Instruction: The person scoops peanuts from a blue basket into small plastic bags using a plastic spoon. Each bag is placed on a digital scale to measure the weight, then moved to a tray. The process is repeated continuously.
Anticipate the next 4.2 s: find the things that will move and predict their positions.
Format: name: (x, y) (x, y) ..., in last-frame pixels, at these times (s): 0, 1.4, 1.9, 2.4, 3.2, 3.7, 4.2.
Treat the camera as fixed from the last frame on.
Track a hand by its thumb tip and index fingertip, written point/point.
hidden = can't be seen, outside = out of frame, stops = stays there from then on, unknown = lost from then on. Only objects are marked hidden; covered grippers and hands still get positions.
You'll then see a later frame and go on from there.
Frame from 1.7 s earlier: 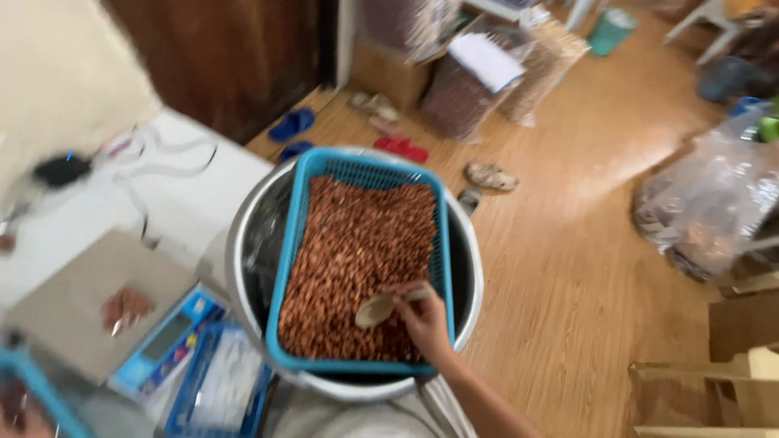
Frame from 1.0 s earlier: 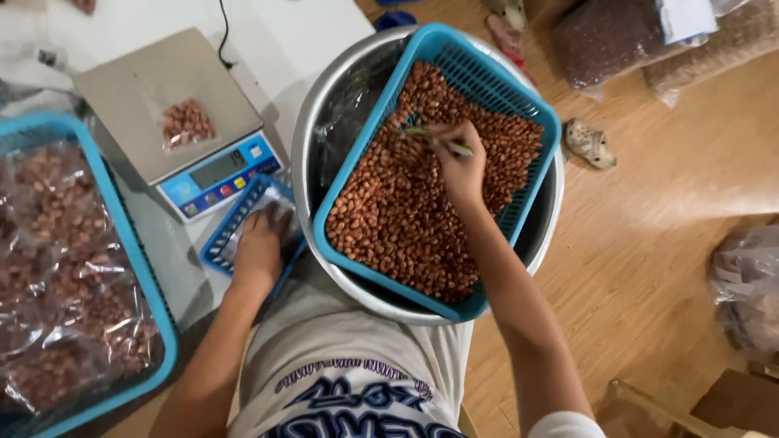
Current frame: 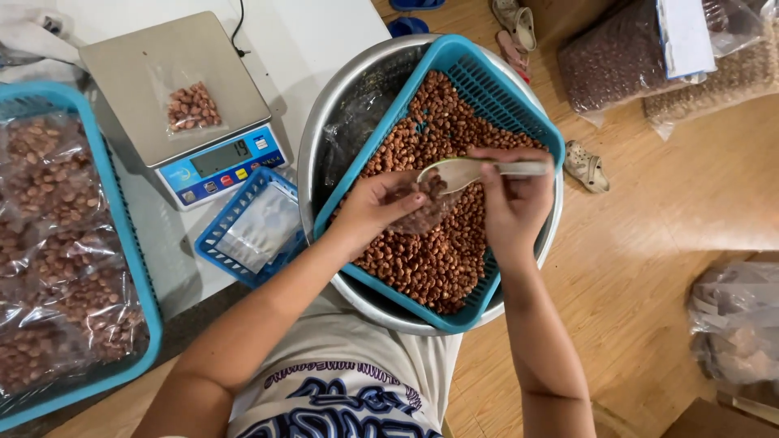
beige plastic spoon: (477, 172) (467, 121) (440, 191) (478, 182) (491, 181) (479, 195) (482, 202)
small clear peanut bag: (416, 207) (194, 108) (194, 108) (194, 108) (194, 108) (98, 95) outside
small clear peanut bag: hidden hidden (274, 215) (364, 185) (422, 220) (203, 107) (207, 108)
right hand: (484, 160)/(498, 159) (468, 128)/(473, 124) (438, 191)/(444, 192) (491, 173)/(505, 168) (516, 169)/(528, 168) (495, 186)/(503, 184) (491, 192)/(503, 190)

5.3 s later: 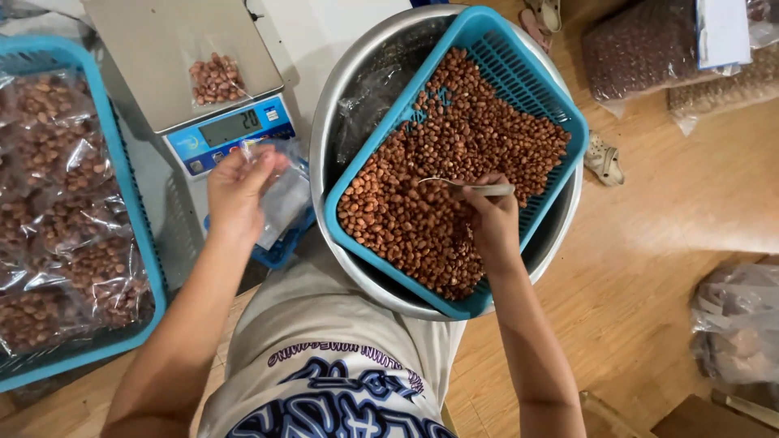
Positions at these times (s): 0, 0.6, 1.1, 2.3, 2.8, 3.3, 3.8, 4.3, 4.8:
beige plastic spoon: (463, 187) (490, 179) (511, 199) (424, 219) (425, 221) (490, 213) (457, 221) (428, 220) (425, 226)
small clear peanut bag: (215, 75) (215, 75) hidden (393, 276) (387, 283) (206, 78) stops
small clear peanut bag: (280, 180) (438, 197) (246, 92) (193, 77) (193, 77) (265, 130) (331, 179) (395, 275) (397, 284)
left hand: (273, 155)/(270, 149) (456, 201)/(456, 168) (233, 65)/(243, 60) (401, 258)/(409, 251) (401, 252)/(414, 251) (184, 43)/(172, 59) (306, 153)/(312, 163) (403, 253)/(414, 244) (417, 255)/(424, 259)
right hand: (465, 185)/(480, 185) (483, 175)/(491, 179) (531, 195)/(542, 198) (439, 209)/(448, 212) (441, 210)/(449, 210) (501, 219)/(507, 222) (472, 217)/(482, 219) (444, 213)/(453, 213) (440, 218)/(449, 218)

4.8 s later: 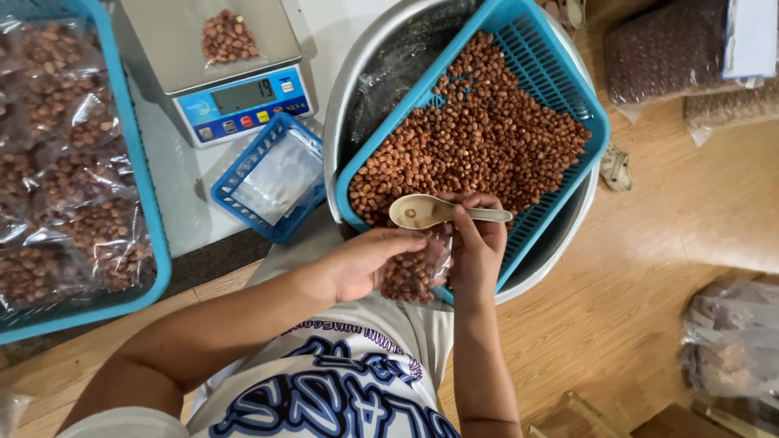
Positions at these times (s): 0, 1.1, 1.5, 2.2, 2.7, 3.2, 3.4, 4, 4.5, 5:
beige plastic spoon: (443, 212) (472, 223) (516, 236) (484, 181) (523, 187) (543, 227) (520, 244) (469, 198) (513, 180) (547, 182)
small clear peanut bag: hidden hidden hidden (384, 151) (470, 205) (280, 64) (217, 44) stops
small clear peanut bag: hidden hidden hidden hidden hidden hidden hidden (294, 165) (404, 170) (446, 193)
left hand: (434, 240)/(439, 245) (108, 25)/(76, 16) (273, 148)/(271, 134) (369, 154)/(362, 138) (468, 197)/(472, 170) (263, 35)/(261, 35) (187, 7)/outside (296, 200)/(310, 177) (396, 172)/(395, 154) (449, 186)/(450, 163)
right hand: (459, 205)/(468, 206) (486, 220)/(494, 219) (530, 236)/(536, 236) (499, 175)/(512, 170) (533, 184)/(540, 187) (559, 220)/(579, 219) (537, 239)/(549, 239) (466, 191)/(478, 191) (526, 174)/(541, 172) (554, 183)/(558, 193)

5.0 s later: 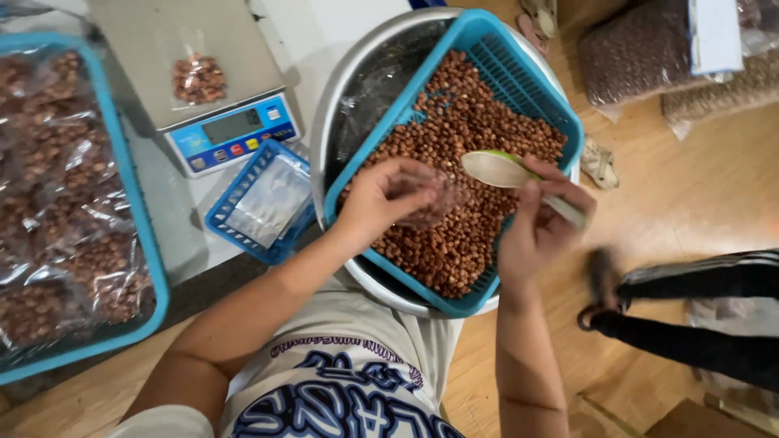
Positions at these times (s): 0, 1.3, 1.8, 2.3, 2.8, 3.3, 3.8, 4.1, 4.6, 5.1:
beige plastic spoon: (521, 180) (469, 210) (454, 234) (519, 237) (455, 203) (469, 186) (508, 181) (508, 179) (472, 189) (456, 202)
small clear peanut bag: (197, 75) (348, 260) hidden hidden hidden hidden hidden hidden hidden hidden
small clear peanut bag: (428, 198) (206, 74) (206, 74) (206, 74) (206, 74) (206, 74) (206, 74) (206, 74) (194, 60) (176, 39)
small clear peanut bag: hidden hidden hidden hidden (284, 186) (374, 181) (437, 209) (437, 216) (220, 82) (207, 81)
left hand: (430, 192)/(430, 170) (359, 244)/(368, 232) (155, 268)/(174, 257) (174, 249)/(141, 228) (291, 219)/(296, 209) (362, 180)/(359, 161) (447, 210)/(448, 182) (445, 213)/(446, 188) (210, 64)/(216, 63) (133, 33)/(125, 3)
right hand: (527, 180)/(531, 189) (483, 202)/(494, 204) (467, 226)/(479, 227) (528, 232)/(539, 238) (447, 197)/(457, 207) (474, 176)/(490, 175) (523, 173)/(536, 175) (526, 171)/(539, 172) (479, 183)/(489, 179) (464, 196)/(475, 193)

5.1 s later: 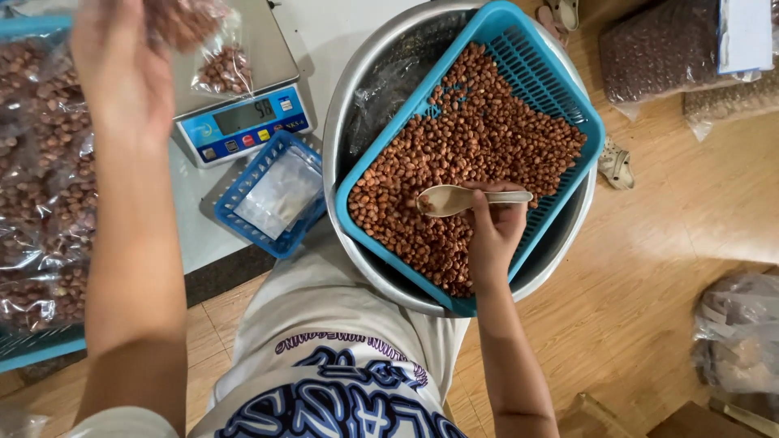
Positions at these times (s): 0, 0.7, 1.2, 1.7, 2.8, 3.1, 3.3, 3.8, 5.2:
beige plastic spoon: (469, 198) (492, 209) (491, 209) (475, 217) (518, 234) (479, 204) (444, 183) (530, 168) (488, 215)
small clear peanut bag: (189, 22) (408, 247) (228, 65) (221, 54) (221, 54) (221, 54) (221, 54) (221, 54) (31, 83)
small clear peanut bag: (224, 68) (224, 68) (222, 90) (219, 118) hidden hidden hidden hidden hidden
small clear peanut bag: hidden hidden hidden hidden hidden (296, 173) (297, 184) (426, 183) (224, 55)
left hand: (145, 16)/outside (410, 244)/(429, 223) (210, 40)/(214, 32) (231, 103)/(250, 99) (267, 201)/(261, 185) (302, 206)/(317, 192) (291, 182)/(295, 177) (415, 193)/(416, 165) outside
right hand: (478, 192)/(489, 189) (510, 199)/(524, 204) (504, 205)/(519, 205) (490, 210)/(504, 207) (534, 229)/(539, 229) (471, 197)/(480, 200) (444, 177)/(452, 177) (539, 162)/(556, 159) (496, 205)/(502, 202)

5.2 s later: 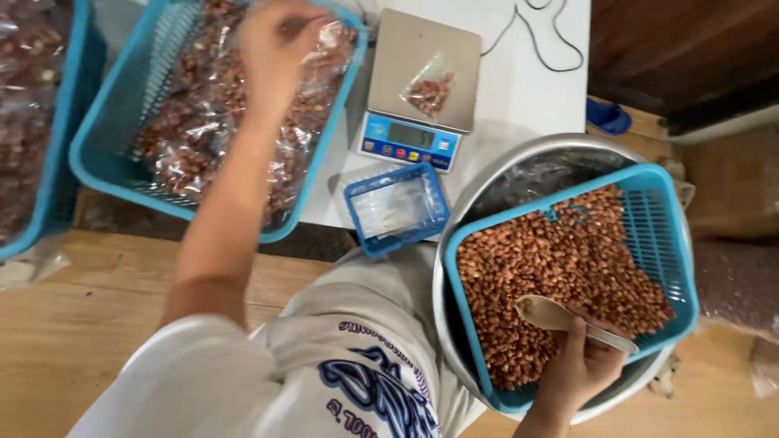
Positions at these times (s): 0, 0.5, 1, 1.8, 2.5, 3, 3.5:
beige plastic spoon: (570, 322) (609, 282) (564, 274) (641, 297) (600, 298) (585, 296) (572, 287)
small clear peanut bag: (428, 90) (428, 90) (428, 90) (428, 90) (438, 108) (447, 127) hidden
small clear peanut bag: hidden hidden (405, 200) (533, 287) (424, 103) (427, 91) (427, 91)
left hand: (322, 22)/(319, 18) (355, 131)/(351, 105) (414, 214)/(421, 210) (565, 286)/(577, 267) (434, 79)/(439, 78) (453, 108)/(468, 120) (424, 223)/(431, 228)
right hand: (582, 318)/(590, 319) (620, 275)/(627, 286) (561, 268)/(567, 274) (647, 290)/(657, 296) (611, 296)/(626, 301) (599, 293)/(614, 297) (583, 287)/(599, 298)

